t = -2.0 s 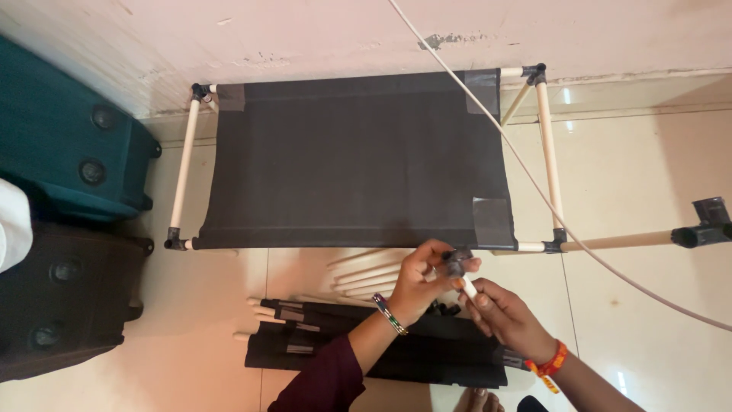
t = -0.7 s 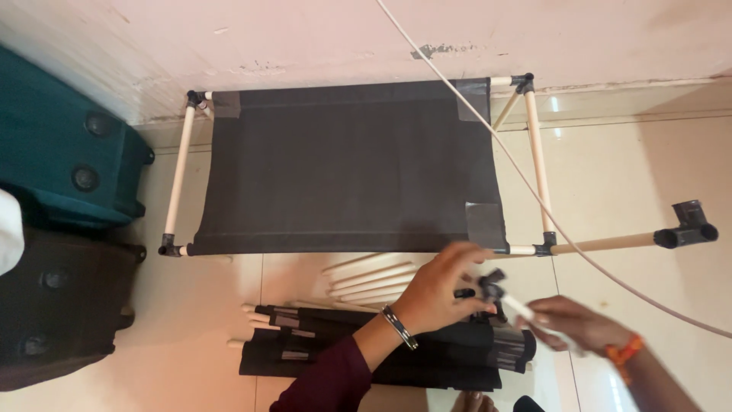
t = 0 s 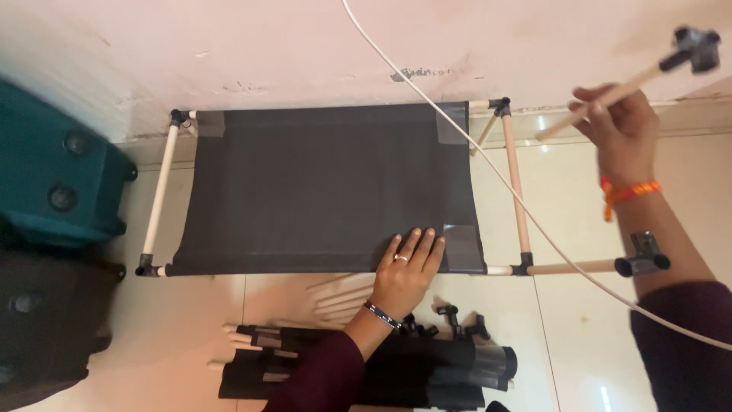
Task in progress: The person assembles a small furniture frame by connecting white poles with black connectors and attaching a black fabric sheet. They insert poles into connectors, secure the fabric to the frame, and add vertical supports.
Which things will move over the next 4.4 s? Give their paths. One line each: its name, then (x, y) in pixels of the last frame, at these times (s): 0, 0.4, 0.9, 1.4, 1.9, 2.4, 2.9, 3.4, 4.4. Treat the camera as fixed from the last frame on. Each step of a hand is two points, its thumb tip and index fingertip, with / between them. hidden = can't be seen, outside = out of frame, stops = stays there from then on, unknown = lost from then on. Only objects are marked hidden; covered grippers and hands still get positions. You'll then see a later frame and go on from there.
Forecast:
white pole: (600, 103) (551, 65) (528, 70) (537, 65) (530, 64) (533, 65) (541, 68) (544, 67) (547, 70)
black corner connector: (694, 50) (609, 13) (566, 25) (587, 13) (572, 13) (576, 19) (587, 24) (594, 28) (601, 23)
right hand: (593, 106)/(593, 96) (543, 66)/(543, 60) (526, 68)/(525, 62) (533, 63)/(529, 57) (527, 65)/(526, 63) (530, 65)/(529, 66) (527, 69)/(523, 74) (522, 74)/(521, 86) (524, 79)/(520, 89)

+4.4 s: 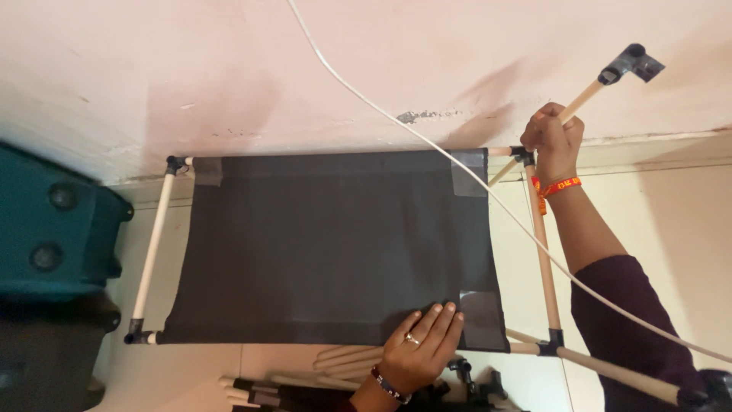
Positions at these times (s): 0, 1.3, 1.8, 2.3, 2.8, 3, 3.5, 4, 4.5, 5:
black corner connector: (631, 64) (609, 62) (611, 63) (620, 63) (622, 61) (616, 62) (615, 56) (620, 62) (619, 59) hidden
right hand: (542, 121)/(539, 131) (575, 153)/(599, 108) (542, 140)/(536, 134) (535, 143)/(532, 132) (535, 141)/(532, 135) (533, 141)/(532, 134) (553, 88)/(538, 118) (555, 93)/(541, 123) (538, 201)/(541, 174) (518, 310)/(511, 309)

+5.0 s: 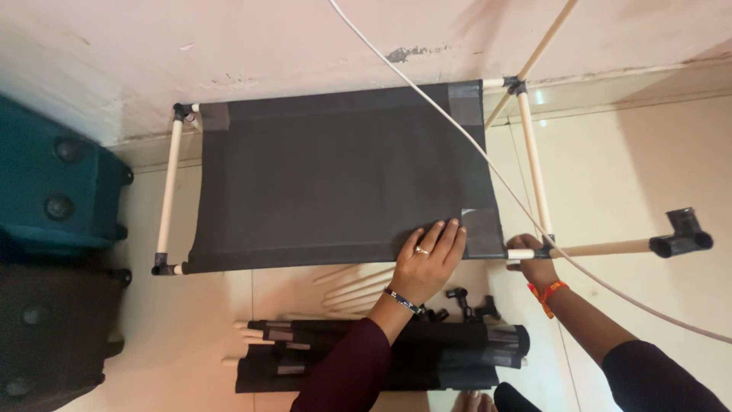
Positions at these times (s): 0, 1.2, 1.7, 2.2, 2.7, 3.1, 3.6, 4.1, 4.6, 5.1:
white pole: (360, 292) (390, 280) (387, 282) (422, 299) (434, 297) (436, 300) (442, 297) (390, 247) (53, 98) (100, 94)
black corner connector: (459, 296) (450, 289) (457, 286) (439, 286) (465, 286) (472, 301) (477, 286) (414, 216) outside (46, 51)
left hand: (457, 244)/(461, 230) (399, 280)/(399, 269) (398, 282)/(401, 274) (431, 300)/(426, 285) (441, 304)/(438, 296) (447, 301)/(441, 297) (457, 299)/(448, 295) (399, 242)/(398, 265) (41, 79)/(34, 72) (96, 72)/(90, 63)
right hand: (511, 244)/(504, 245) (450, 307)/(445, 280) (459, 288)/(457, 281) (444, 289)/(440, 284) (462, 292)/(452, 273) (484, 309)/(462, 285) (483, 290)/(460, 272) (428, 257)/(438, 197) (417, 239)/(381, 218) (439, 243)/(400, 229)

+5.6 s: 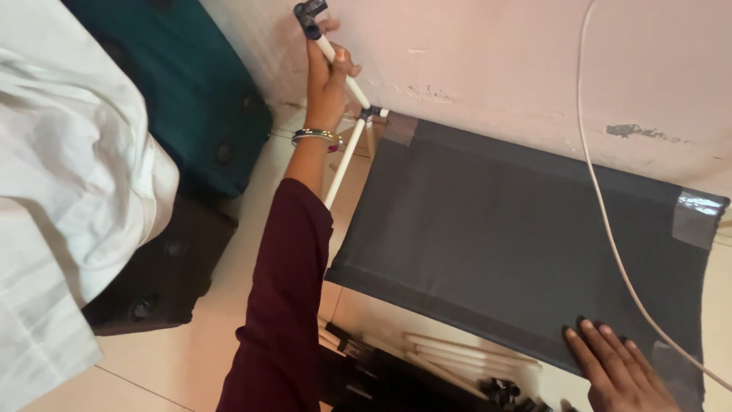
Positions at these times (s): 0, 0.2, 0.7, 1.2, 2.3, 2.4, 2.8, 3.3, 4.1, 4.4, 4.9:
white pole: (343, 73) (351, 72) (351, 62) (354, 66) (346, 76) (344, 78) (356, 113) stops
black corner connector: (310, 16) (336, 25) (332, 24) (336, 30) hidden hidden hidden hidden hidden hidden hidden
black corner connector: hidden hidden hidden hidden (495, 393) (495, 393) (495, 393) (495, 393) (495, 393) (501, 382) (461, 355)
left hand: (343, 49)/(336, 27) (358, 39)/(364, 51) (358, 29)/(363, 55) (359, 31)/(365, 50) (367, 94)/(352, 92) (367, 114)/(346, 103) (358, 214)/(331, 159) (333, 235)/(326, 201) (336, 237)/(328, 208) (374, 284)/(382, 271) (412, 365)/(417, 361)
right hand: (573, 378)/(576, 330) (585, 360)/(575, 333) (576, 367)/(579, 344) (563, 358)/(568, 341) (603, 360)/(579, 328) (610, 365)/(581, 328) (605, 370)/(585, 340) (524, 411)/(518, 383) (498, 402)/(491, 378) (512, 402)/(502, 386) (453, 360)/(459, 343)

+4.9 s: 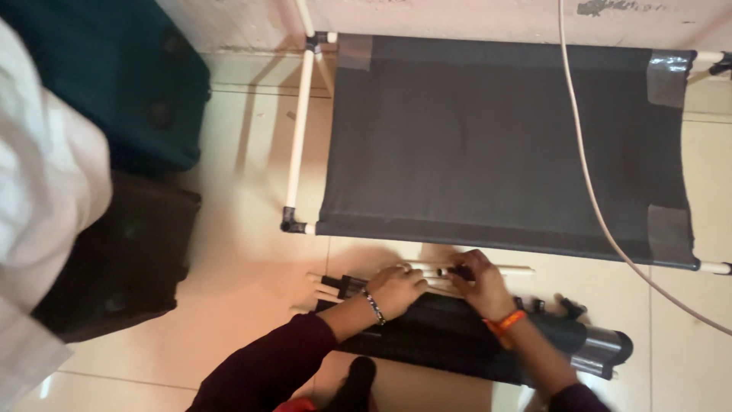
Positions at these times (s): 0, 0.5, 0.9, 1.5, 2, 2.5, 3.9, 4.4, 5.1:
white pole: (432, 278) (432, 278) (426, 283) (409, 272) (424, 281) (429, 282) (313, 239) (245, 200) (247, 202)
black corner connector: (459, 272) (453, 266) (460, 264) (483, 269) (497, 271) (505, 272) (286, 209) (211, 153) (214, 161)
left hand: (414, 291)/(418, 286) (409, 286)/(405, 274) (392, 283)/(399, 275) (365, 287)/(374, 280) (373, 290)/(385, 281) (380, 297)/(391, 293) (333, 252)/(325, 243) (275, 223)/(260, 220) (277, 225)/(262, 223)
right hand: (453, 277)/(456, 260) (443, 268)/(447, 258) (458, 271)/(463, 252) (480, 270)/(482, 262) (491, 275)/(493, 260) (495, 276)/(502, 260) (410, 288)/(417, 254) (388, 275)/(389, 244) (385, 268)/(385, 236)

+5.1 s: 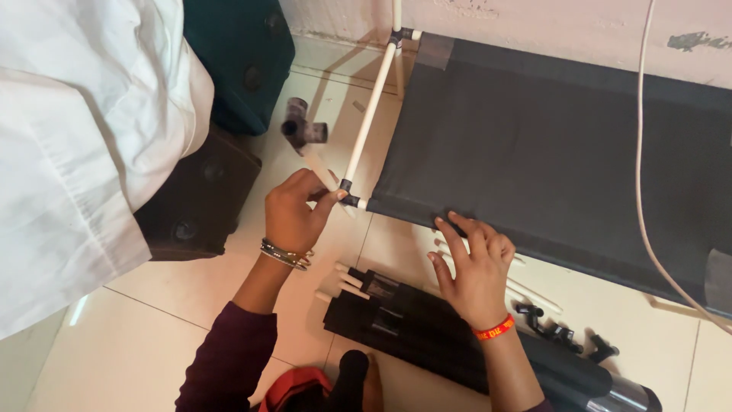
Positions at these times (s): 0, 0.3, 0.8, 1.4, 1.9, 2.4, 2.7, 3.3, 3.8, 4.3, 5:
white pole: (320, 168) (329, 170) (328, 175) (327, 182) (335, 182) (340, 187) (336, 183) (331, 178) (332, 184) stops
black corner connector: (301, 126) (317, 126) (311, 138) (308, 147) (324, 150) (330, 149) (323, 142) stops
white pole: (507, 282) (507, 282) (507, 282) (507, 282) (507, 282) (507, 282) (507, 282) (507, 282) (511, 298) (512, 303) (496, 246)
left hand: (344, 192)/(332, 188) (347, 193)/(333, 191) (348, 193)/(331, 195) (345, 200)/(338, 188) (372, 149)/(306, 110) (347, 142)/(341, 124) (341, 141)/(336, 113) (347, 159)/(348, 155) (351, 169)/(353, 175) (351, 168)/(353, 175) (372, 210)/(326, 184)
right hand: (433, 253)/(440, 222) (431, 252)/(440, 220) (434, 252)/(441, 221) (438, 252)/(442, 223) (439, 250)/(443, 223) (439, 250)/(443, 222) (439, 249)/(443, 223) (470, 282)/(474, 258) (465, 280)/(471, 263) (481, 288)/(481, 276) (494, 196)/(501, 170)

